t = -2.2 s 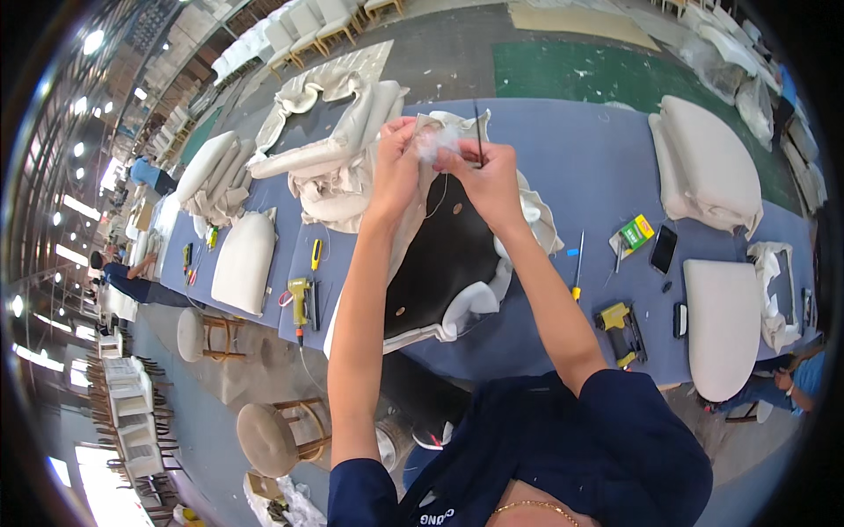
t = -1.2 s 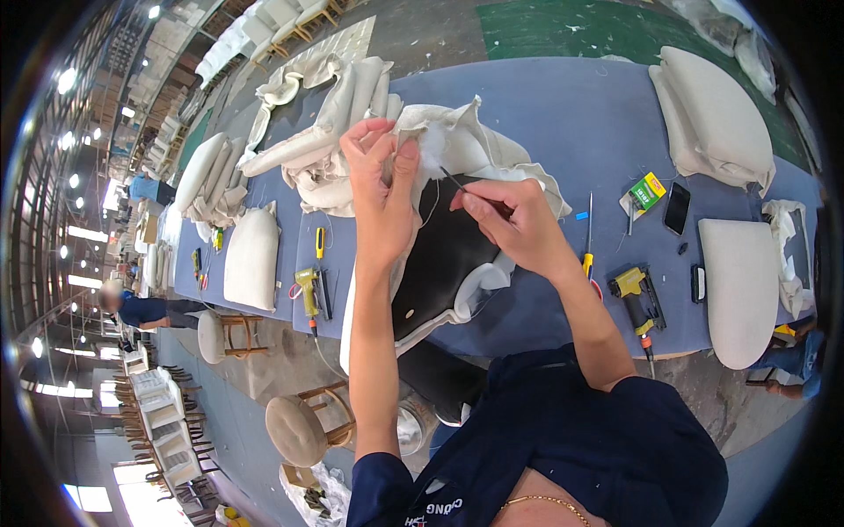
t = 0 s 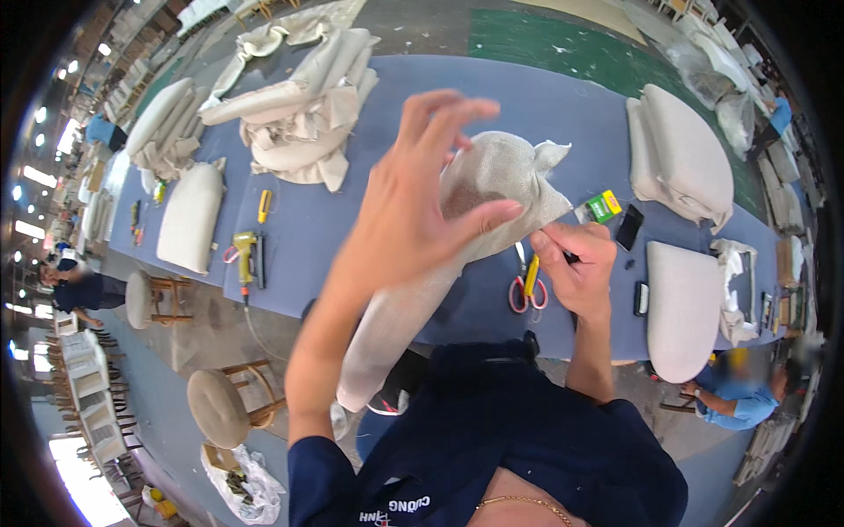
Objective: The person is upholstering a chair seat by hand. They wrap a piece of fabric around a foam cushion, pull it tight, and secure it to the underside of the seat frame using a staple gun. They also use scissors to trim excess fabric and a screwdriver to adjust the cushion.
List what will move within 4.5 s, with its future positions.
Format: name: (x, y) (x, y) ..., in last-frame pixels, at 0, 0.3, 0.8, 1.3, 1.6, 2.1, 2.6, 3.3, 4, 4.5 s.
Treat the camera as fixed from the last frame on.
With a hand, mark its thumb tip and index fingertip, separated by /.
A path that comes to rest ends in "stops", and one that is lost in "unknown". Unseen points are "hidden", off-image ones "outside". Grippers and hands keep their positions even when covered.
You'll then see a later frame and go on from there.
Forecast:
chair seat with beige fabric and black underside: (442, 263) (457, 287) (471, 299) (474, 314) (472, 314) (457, 320) (388, 299) (397, 315) (315, 283) (343, 242)
thin black poking tool: (567, 254) (577, 279) hidden hidden hidden hidden hidden hidden (464, 302) (402, 193)
left hand: (514, 210)/(501, 156) (542, 249)/(557, 192) (554, 284)/(565, 250) (542, 281)/(550, 247) (537, 282)/(547, 252) (525, 276)/(530, 247) (417, 275)/(420, 238) (435, 296)/(435, 253) (306, 197)/(302, 158) (295, 135)/(288, 121)
right hand: (529, 235)/(530, 234) (541, 263)/(543, 266) (563, 317)/(564, 318) (535, 323)/(532, 319) (541, 331)/(556, 325) (516, 331)/(518, 331) (459, 336)/(463, 326) (439, 335)/(430, 320) (433, 297)/(439, 305) (415, 198)/(410, 188)

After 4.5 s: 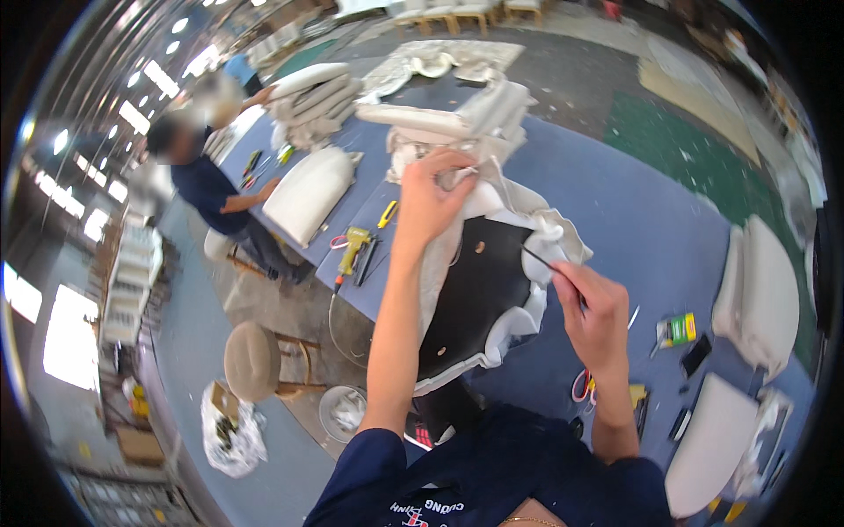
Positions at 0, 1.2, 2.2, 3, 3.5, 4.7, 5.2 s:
chair seat with beige fabric and black underside: (477, 283) (598, 333) (544, 324) (536, 336) (533, 345) (467, 339) (492, 330)
thin black poking tool: (550, 267) (585, 306) hidden hidden hidden hidden hidden
left hand: (473, 176)/(469, 161) (543, 243)/(542, 226) (563, 375)/(574, 299) (594, 410)/(601, 346) (593, 419)/(595, 357) (557, 357)/(559, 301) (483, 364)/(451, 323)
right hand: (559, 275)/(557, 266) (558, 284)/(559, 297) (581, 368)/(592, 364) (608, 415)/(618, 416) (598, 434)/(617, 433) (617, 272)/(611, 255) (615, 255)/(594, 230)

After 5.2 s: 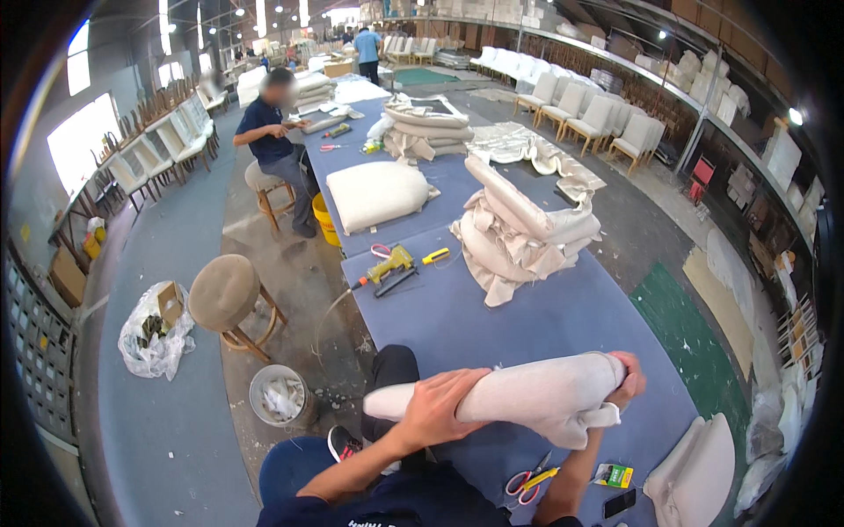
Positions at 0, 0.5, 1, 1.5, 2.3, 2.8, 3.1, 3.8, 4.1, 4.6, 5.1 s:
chair seat with beige fabric and black underside: (508, 393) (540, 364) (536, 384) (548, 385) (534, 345) (531, 337) (518, 333) (523, 346) (529, 354) (554, 381) (561, 383)
yellow pneumatic staple gun: (544, 523) (544, 523) (544, 523) (544, 523) (544, 523) (548, 520) (554, 519) (538, 421) (532, 437) (580, 461) (610, 419)
left hand: (487, 416)/(488, 369) (510, 419)/(529, 379) (500, 435)/(527, 412) (489, 436)/(517, 410) (462, 357)/(471, 322) (469, 351)/(480, 320) (475, 358)/(487, 325) (487, 375)/(505, 341) (485, 385)/(509, 351) (493, 435)/(515, 385) (588, 331)/(583, 325)
right hand: (624, 379)/(613, 357) (539, 376)/(533, 371) (537, 417)/(535, 430) (524, 419)/(518, 432) (458, 377)/(444, 384) outside/(552, 526) outside/(560, 526) (510, 443)/(512, 442) (495, 457)/(509, 444) (546, 471)/(557, 464) (581, 428)/(586, 420)

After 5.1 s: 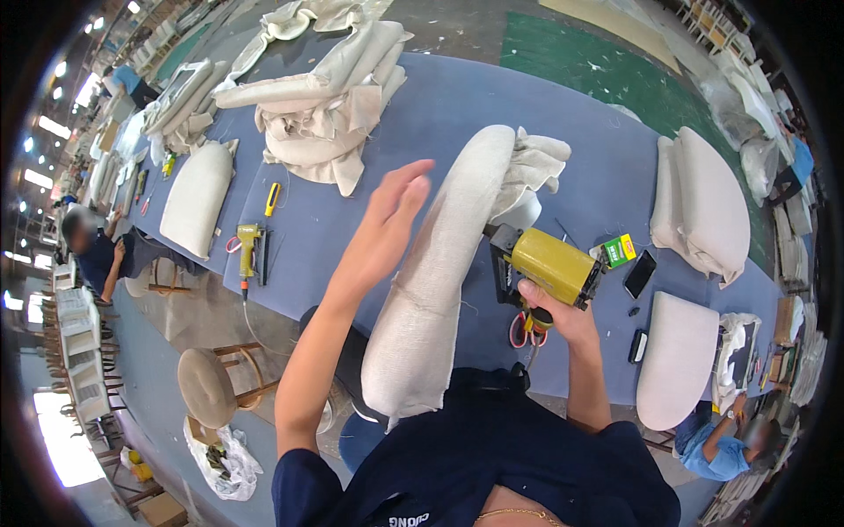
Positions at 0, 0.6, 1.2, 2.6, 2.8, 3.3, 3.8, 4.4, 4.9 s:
chair seat with beige fabric and black underside: (446, 263) (380, 237) (397, 253) (369, 255) (373, 254) (353, 265) (362, 273) (347, 282) (344, 286)
yellow pneumatic staple gun: (545, 266) (413, 197) (415, 225) (379, 276) (384, 288) (379, 292) (374, 314) (394, 334) (382, 340)
left hand: (422, 182)/(424, 166) (344, 195)/(330, 156) (348, 218)/(363, 148) (319, 263)/(320, 192) (331, 271)/(328, 196) (304, 265)/(288, 235) (315, 296)/(305, 231) (301, 295)/(299, 253) (292, 298)/(306, 261)
right hand: (518, 287)/(522, 264) (391, 221)/(396, 199) (399, 247)/(400, 220) (364, 291)/(369, 262) (371, 301)/(374, 276) (366, 304)/(371, 281) (363, 329)/(367, 302) (382, 347)/(383, 321) (374, 351)/(372, 325)

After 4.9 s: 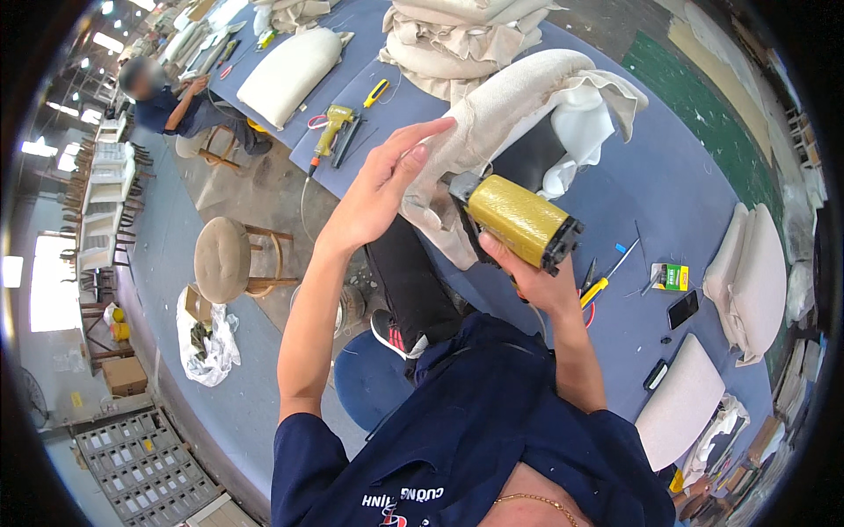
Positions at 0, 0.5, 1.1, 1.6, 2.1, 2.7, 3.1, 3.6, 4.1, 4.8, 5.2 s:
chair seat with beige fabric and black underside: (508, 148) (498, 139) (475, 175) stops
yellow pneumatic staple gun: (514, 220) (525, 243) (564, 334) (594, 329) (605, 350) (610, 352) (610, 351) (622, 342) (627, 269) (589, 234) (646, 243)
silver strip of staples: (650, 283) (650, 283) (650, 283) (650, 283) (650, 283) (650, 283) (645, 274) (535, 284) (461, 222) hidden hidden
left hand: (428, 147)/(448, 125) (393, 139)/(398, 102) (468, 256)/(470, 234) (551, 332)/(566, 314) (603, 308)/(601, 299) (625, 291)/(634, 277) (626, 272)/(629, 263) (521, 295)/(525, 294) (476, 215)/(473, 188) (527, 236)/(537, 227) (500, 281)/(505, 251)
right hand: (482, 240)/(486, 215) (512, 264)/(525, 252) (554, 342)/(564, 334) (582, 328)/(590, 322) (606, 341)/(609, 346) (609, 347)/(611, 350) (610, 346)/(611, 349) (624, 337)/(619, 348) (614, 275)/(618, 266) (587, 254)/(557, 231) (675, 259)/(654, 222)

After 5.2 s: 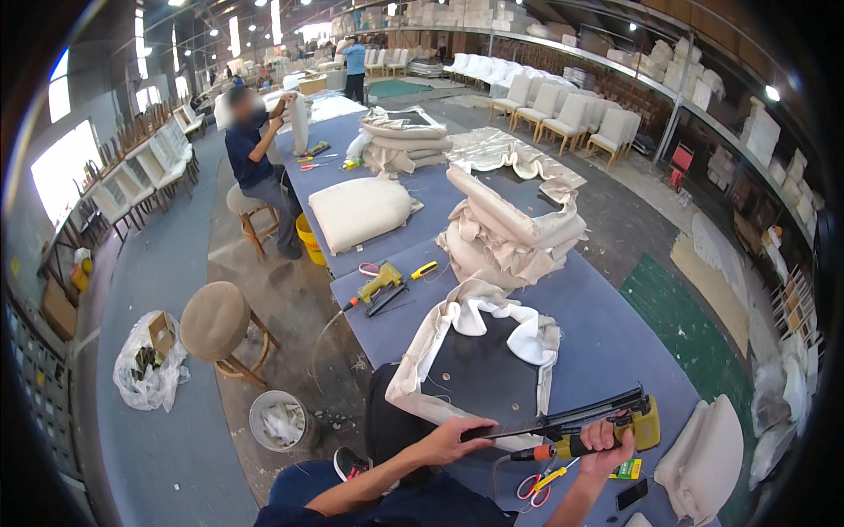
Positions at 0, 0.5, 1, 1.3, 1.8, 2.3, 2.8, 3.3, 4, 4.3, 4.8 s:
chair seat with beige fabric and black underside: (477, 366) (477, 366) (478, 370) (487, 369) (505, 356) (548, 363) stops
yellow pneumatic staple gun: (609, 426) (536, 451) (515, 467) (511, 467) (538, 475) (575, 437) (536, 423) (528, 427) (545, 428) (534, 430) (555, 448)
left hand: (491, 447)/(499, 426) (435, 400)/(412, 368) (420, 368)/(407, 361) (431, 381)/(421, 367) (468, 349)/(468, 311) (507, 434)/(523, 353) (473, 408)/(494, 363) (479, 413)/(508, 373) (508, 379)/(519, 358) (509, 379)/(518, 361) (525, 404)/(531, 370)
right hand: (629, 435)/(617, 412) (515, 459)/(522, 454) (495, 478)/(504, 473) (491, 479)/(500, 469) (514, 482)/(521, 470) (549, 442)/(559, 426) (518, 443)/(535, 419) (513, 443)/(532, 419) (522, 446)/(534, 424) (516, 449)/(531, 425) (533, 460)/(547, 441)

